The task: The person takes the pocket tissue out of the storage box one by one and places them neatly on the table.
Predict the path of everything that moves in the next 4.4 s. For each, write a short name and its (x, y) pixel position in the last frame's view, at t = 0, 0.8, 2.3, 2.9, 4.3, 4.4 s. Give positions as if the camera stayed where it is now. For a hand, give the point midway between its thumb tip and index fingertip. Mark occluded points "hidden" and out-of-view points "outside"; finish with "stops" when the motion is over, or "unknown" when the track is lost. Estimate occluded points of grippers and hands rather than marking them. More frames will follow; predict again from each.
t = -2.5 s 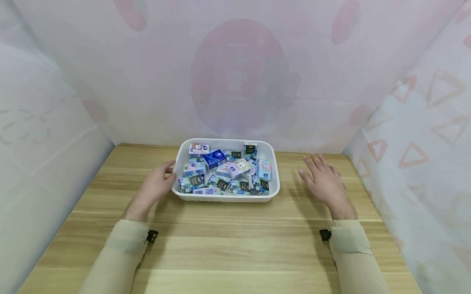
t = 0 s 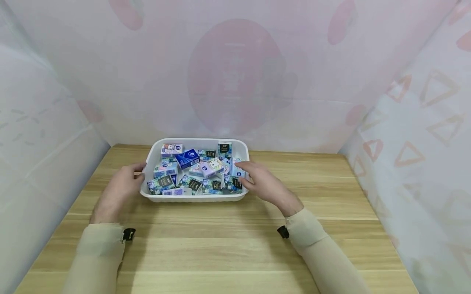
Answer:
blue floral tissue pack with black label: (233, 183) (229, 183) (250, 146) (259, 148) (256, 149) (256, 149)
right hand: (230, 171) (217, 183) (239, 145) (250, 147) (242, 147) (242, 146)

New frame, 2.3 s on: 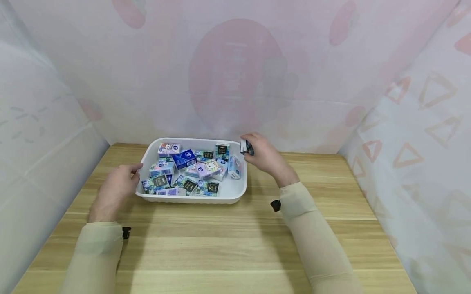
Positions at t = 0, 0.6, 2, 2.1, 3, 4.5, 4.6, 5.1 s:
blue floral tissue pack with black label: (247, 148) (257, 150) (253, 152) (253, 152) (257, 153) stops
right hand: (236, 147) (248, 150) (240, 149) (240, 148) (232, 155) (202, 192) (202, 192) (206, 188)

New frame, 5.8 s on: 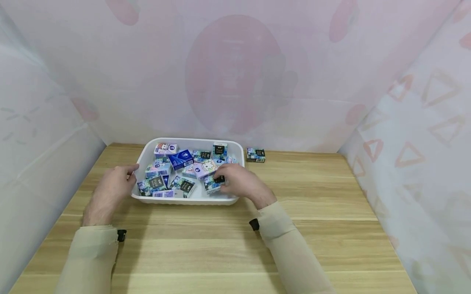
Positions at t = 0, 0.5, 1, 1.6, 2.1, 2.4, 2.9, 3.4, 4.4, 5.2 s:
blue floral tissue pack with black label: (214, 183) (226, 173) (241, 164) (244, 165) (249, 166) (253, 163) (259, 163) (257, 168) stops
right hand: (212, 184) (224, 174) (238, 166) (240, 166) (244, 168) (248, 165) (254, 165) (254, 169) (252, 168) (240, 159)

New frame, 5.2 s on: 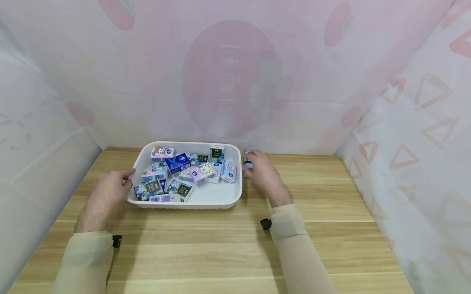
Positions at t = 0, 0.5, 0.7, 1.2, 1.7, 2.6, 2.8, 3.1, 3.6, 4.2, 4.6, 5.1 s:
lilac cartoon tissue pack: (202, 171) (202, 171) (202, 171) (202, 171) (202, 171) (197, 172) (197, 172) (199, 172) (209, 173) (225, 171) (237, 172) (249, 172)
right hand: (237, 162) (220, 168) (214, 171) (197, 179) (190, 179) (192, 172) (193, 172) (195, 172) (205, 170) (221, 170) (233, 171) (245, 172)

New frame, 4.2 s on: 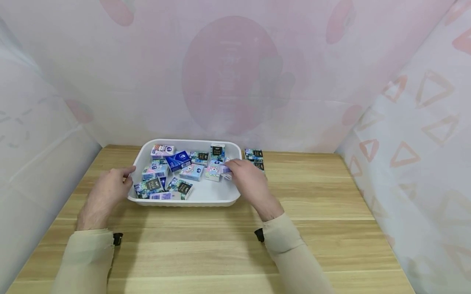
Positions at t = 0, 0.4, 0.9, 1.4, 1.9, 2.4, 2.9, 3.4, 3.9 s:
lilac cartoon tissue pack: (226, 169) (237, 170) (250, 170) (253, 173) (253, 180) (252, 182) (252, 181) stops
right hand: (222, 168) (234, 169) (246, 171) (249, 175) (249, 180) (248, 182) (249, 180) (246, 178) (237, 175)

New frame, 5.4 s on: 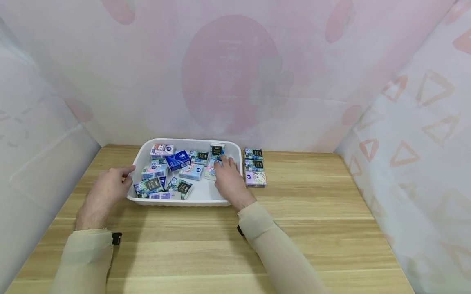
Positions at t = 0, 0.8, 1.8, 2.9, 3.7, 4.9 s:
light blue cartoon tissue pack: (227, 164) (225, 162) (232, 163) (254, 176) (253, 189) (253, 195)
right hand: (213, 170) (215, 167) (228, 165) (251, 178) (250, 190) (248, 200)

